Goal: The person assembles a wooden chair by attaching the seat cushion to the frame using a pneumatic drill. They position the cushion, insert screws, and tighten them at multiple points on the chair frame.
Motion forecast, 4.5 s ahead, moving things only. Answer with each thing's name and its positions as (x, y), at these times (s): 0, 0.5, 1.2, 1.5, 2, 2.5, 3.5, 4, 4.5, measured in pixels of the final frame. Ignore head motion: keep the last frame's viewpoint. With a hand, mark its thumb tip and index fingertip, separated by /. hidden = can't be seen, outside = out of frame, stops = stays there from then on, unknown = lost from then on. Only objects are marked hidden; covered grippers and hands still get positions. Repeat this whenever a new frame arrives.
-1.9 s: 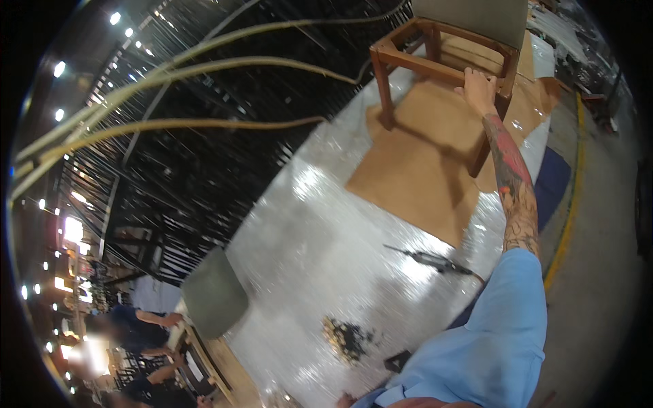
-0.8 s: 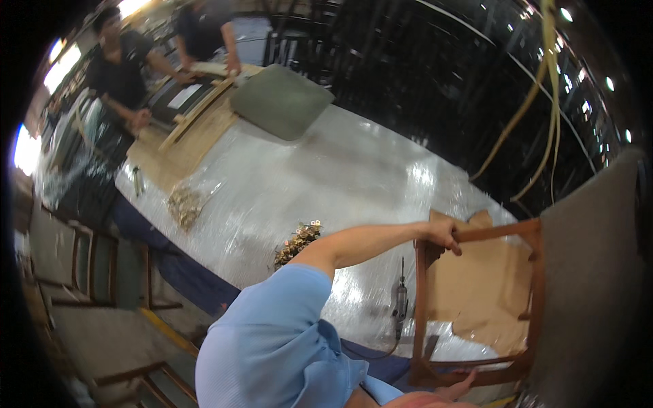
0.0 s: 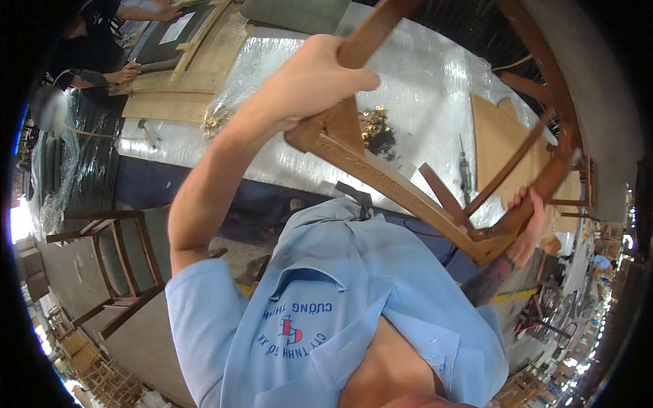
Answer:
wooden chair with grey padded backrest: (480, 112) (418, 94) (419, 94) (421, 89) (427, 91) (427, 93) (428, 92) (421, 94) (433, 66)
left hand: (372, 80)/(355, 77) (337, 75)/(335, 89) (343, 181)/(341, 189) (367, 119)/(364, 113) (364, 122)/(362, 121) (367, 119)/(369, 112) (354, 118)/(364, 117) (363, 142)/(364, 138) (305, 204)/(311, 216)
right hand: (533, 188)/(528, 187) (492, 126)/(484, 128) (505, 139)/(488, 139) (505, 135)/(488, 135) (500, 133)/(483, 136) (499, 131)/(482, 131) (500, 130)/(483, 131) (497, 129)/(479, 133) (506, 117)/(507, 105)

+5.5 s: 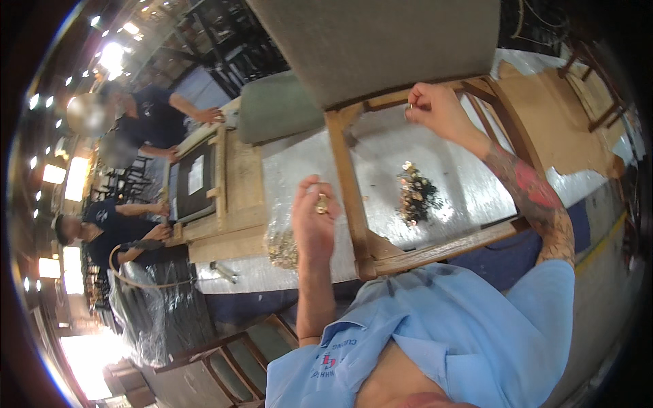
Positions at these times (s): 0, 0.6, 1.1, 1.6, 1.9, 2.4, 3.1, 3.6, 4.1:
small brass clip: (410, 106) (423, 86) stops
small brass clip: (322, 204) (325, 166) (328, 163) (330, 161) (326, 127) (331, 108) stops
small brass clip: hidden hidden (366, 158) (412, 129) (415, 128) (447, 99) (474, 74) (477, 75) (486, 74)
left hand: (314, 189)/(317, 177) (319, 160)/(323, 152) (363, 149)/(361, 136) (329, 157)/(324, 143) (326, 129)/(324, 124) (333, 110)/(317, 110) (326, 222)/(330, 226) (403, 253)/(400, 253) (416, 218)/(399, 203)
right hand: (412, 112)/(412, 105) (426, 85)/(442, 89) (376, 166)/(366, 153) (419, 131)/(415, 125) (421, 130)/(419, 124) unknown

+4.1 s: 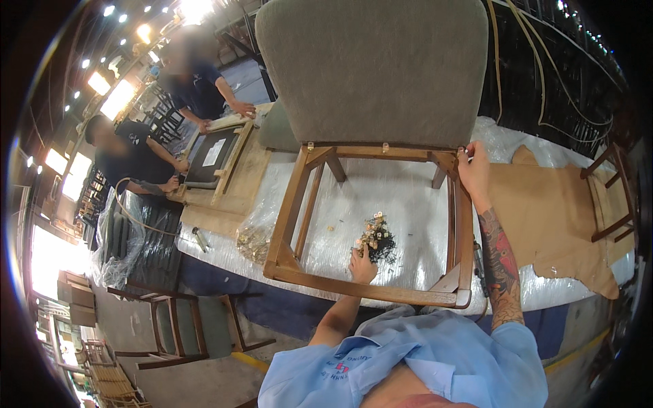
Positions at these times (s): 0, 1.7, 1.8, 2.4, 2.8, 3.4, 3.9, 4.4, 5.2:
pneumatic drill: (477, 261) (477, 259) (477, 258) hidden hidden (509, 275) (555, 226) (354, 267) (329, 275)
handful of black screws: hidden (378, 242) (379, 241) (383, 238) (412, 241) (375, 290) (331, 262) (275, 222) hidden
left hand: (373, 264)/(364, 245) (377, 241)/(381, 242) (378, 239)/(382, 241) (379, 235)/(382, 237) (412, 233)/(415, 233) (374, 285)/(378, 286) (291, 290)/(299, 287) (271, 207)/(275, 206) (305, 176)/(319, 175)
right hand: (462, 149)/(469, 150) (473, 272)/(488, 267) (474, 271)/(488, 267) (470, 268)/(476, 268) (475, 271)/(472, 271) (522, 261)/(510, 256) (565, 226)/(551, 207) (397, 243)/(379, 238) (340, 263)/(325, 265)

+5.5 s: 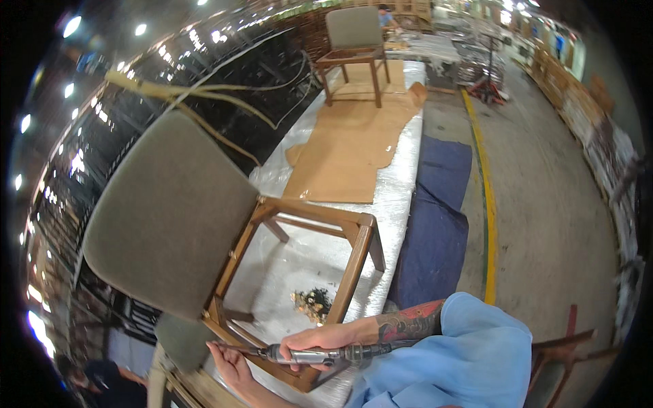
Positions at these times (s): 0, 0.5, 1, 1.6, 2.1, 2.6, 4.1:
pneumatic drill: (306, 355) (308, 354) (300, 353) (285, 344) (285, 347) (271, 349) (252, 341)
left hand: (203, 346)/(212, 344) (211, 333)/(217, 332) (210, 347)/(221, 337) (214, 309)/(226, 322) (212, 312)/(221, 320) (213, 315)/(224, 324) (231, 346)/(239, 341)
right hand: (287, 342)/(289, 360) (289, 340)/(290, 358) (292, 335)/(291, 350) (271, 327)/(270, 339) (266, 329)/(264, 341) (252, 335)/(252, 346) (228, 325)/(226, 336)

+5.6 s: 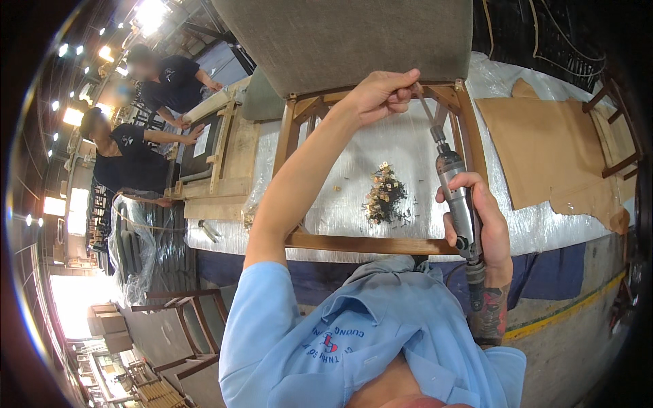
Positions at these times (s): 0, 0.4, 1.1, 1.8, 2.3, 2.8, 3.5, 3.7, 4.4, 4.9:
pneumatic drill: (459, 204) (477, 195) (495, 187) (493, 187) (492, 189) (493, 187) (495, 195) (495, 199) (497, 196) (487, 189)
handful of black screws: (396, 97) (426, 94) hidden hidden hidden hidden hidden hidden hidden hidden
left hand: (414, 72)/(414, 86) (444, 74)/(452, 94) (449, 85)/(443, 113) (450, 86)/(440, 108) (461, 87)/(451, 99) (450, 83)/(443, 98) (459, 91)/(453, 104) (460, 91)/(455, 103) (461, 95)/(457, 102) (456, 94)/(451, 97)
right hand: (482, 182)/(452, 184) (495, 178)/(469, 176) (510, 169)/(489, 164) (507, 169)/(487, 166) (507, 170)/(487, 167) (508, 169)/(488, 165) (513, 169)/(492, 166) (510, 169)/(488, 165) (512, 167)/(493, 164) (498, 161)/(481, 158)

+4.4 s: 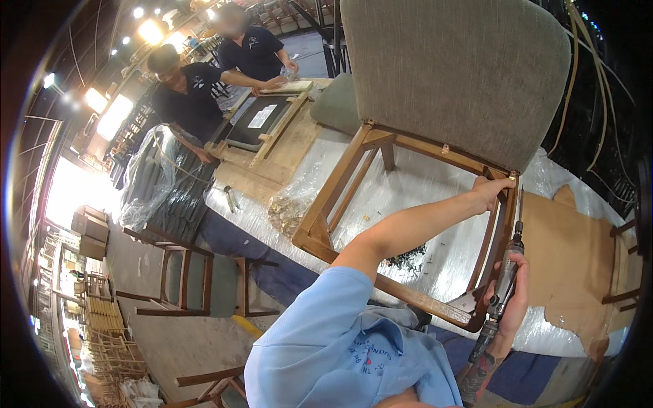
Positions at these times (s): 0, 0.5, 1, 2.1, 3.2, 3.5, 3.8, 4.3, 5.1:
pneumatic drill: (504, 284) (499, 274) (498, 257) (498, 256) (498, 254) (496, 253) (500, 249) (507, 245) (517, 241)
left hand: (511, 183)/(504, 187) (507, 181)/(501, 181) (508, 179)/(497, 186) (510, 179)/(499, 187) (509, 177)/(499, 189) (510, 175)/(498, 189) (510, 176)/(497, 190) (513, 181)/(503, 184) (466, 195)/(463, 196)
right hand: (527, 264)/(513, 255) (518, 255)/(506, 246) (517, 237)/(501, 232) (517, 236)/(502, 229) (516, 234)/(501, 226) (516, 233)/(501, 228) (521, 228)/(504, 221) (525, 223)/(512, 210) (537, 214)/(521, 206)

